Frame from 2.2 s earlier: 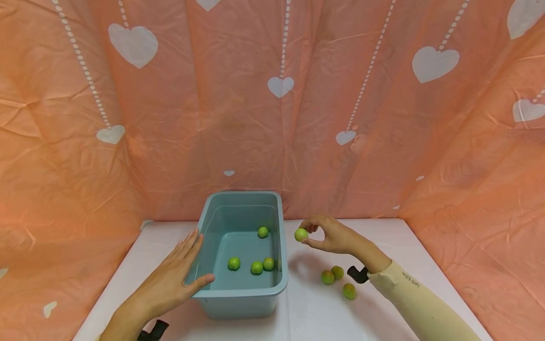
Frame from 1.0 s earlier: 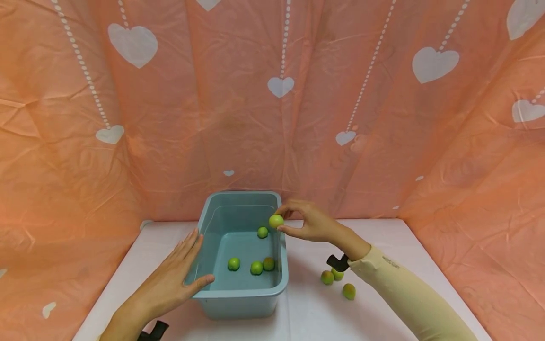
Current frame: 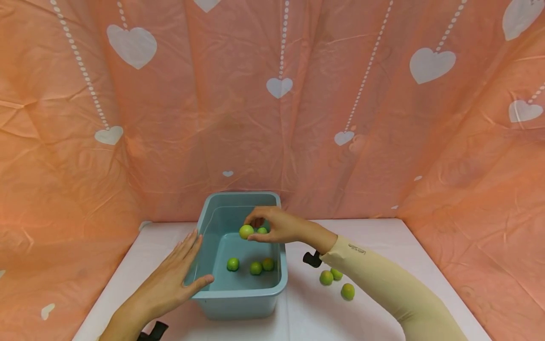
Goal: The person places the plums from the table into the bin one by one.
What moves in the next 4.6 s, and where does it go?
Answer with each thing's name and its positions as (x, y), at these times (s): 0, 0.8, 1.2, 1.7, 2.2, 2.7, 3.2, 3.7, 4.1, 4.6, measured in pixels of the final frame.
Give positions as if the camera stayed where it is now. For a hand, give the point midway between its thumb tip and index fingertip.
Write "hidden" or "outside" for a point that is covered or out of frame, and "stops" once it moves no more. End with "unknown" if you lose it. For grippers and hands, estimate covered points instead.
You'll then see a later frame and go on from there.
green plum: (246, 232) (237, 234) (235, 237) (233, 238) (232, 240) (235, 243) (237, 272) (237, 272) hidden hidden
right hand: (243, 235) (232, 238) (230, 241) (227, 243) (228, 245) (231, 249) (231, 248) (230, 242) (235, 232) (250, 227)

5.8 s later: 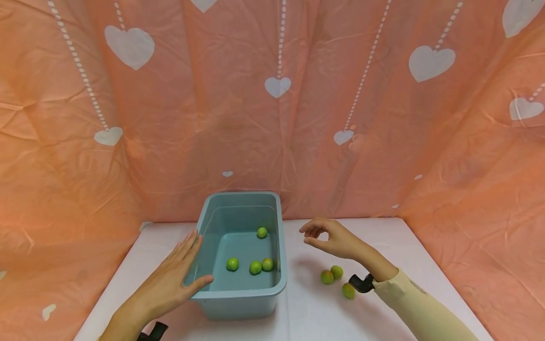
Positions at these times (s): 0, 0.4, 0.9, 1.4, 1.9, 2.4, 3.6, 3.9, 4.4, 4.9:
green plum: (327, 277) (327, 277) (327, 277) (327, 277) (326, 276) (326, 276) (317, 263) (314, 260) (311, 251) (303, 243)
right hand: (299, 239) (312, 246) (319, 263) (322, 275) (323, 277) (324, 280) (315, 266) (313, 263) (309, 254) (301, 247)

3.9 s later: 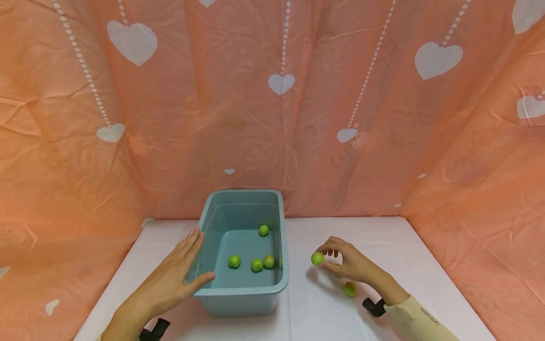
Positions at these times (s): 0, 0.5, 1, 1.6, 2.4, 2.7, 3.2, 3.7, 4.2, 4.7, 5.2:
green plum: (317, 259) (314, 250) (306, 242) (294, 237) (273, 233) (267, 232) (256, 234) (246, 236) (240, 239) (237, 241) (237, 244)
right hand: (315, 261) (312, 252) (304, 245) (291, 239) (272, 237) (264, 235) (254, 237) (243, 239) (237, 242) (234, 243) (233, 245)

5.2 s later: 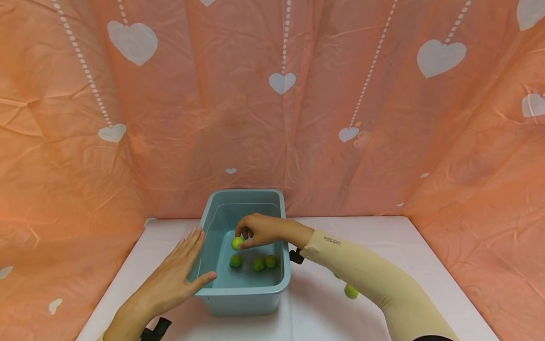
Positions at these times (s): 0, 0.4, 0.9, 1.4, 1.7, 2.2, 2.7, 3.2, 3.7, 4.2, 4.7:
green plum: (238, 243) (237, 245) (237, 246) (271, 286) stops
right hand: (234, 245) (234, 247) (235, 249) (234, 247) (230, 243) (234, 231) (252, 223) (265, 224) (279, 227) (296, 233) (312, 243)

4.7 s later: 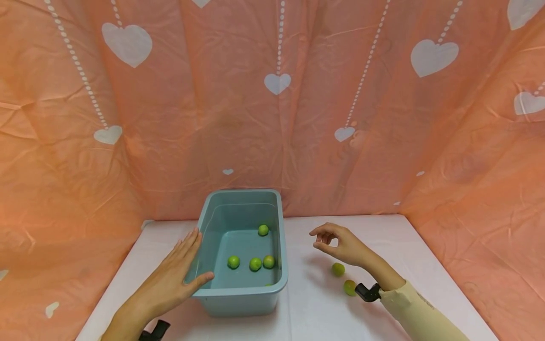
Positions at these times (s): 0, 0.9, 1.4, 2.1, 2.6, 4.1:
green plum: (338, 270) (338, 270) (338, 269) (337, 268) (330, 259) (307, 219)
right hand: (309, 242) (332, 259) (335, 269) (334, 271) (327, 262) (305, 223)

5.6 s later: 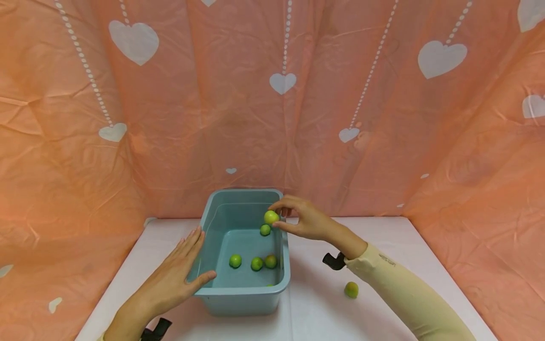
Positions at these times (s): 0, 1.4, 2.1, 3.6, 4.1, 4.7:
green plum: (272, 218) (250, 232) (246, 239) (239, 243) (238, 253) hidden
right hand: (268, 221) (245, 235) (241, 240) (234, 245) (233, 243) (234, 233)

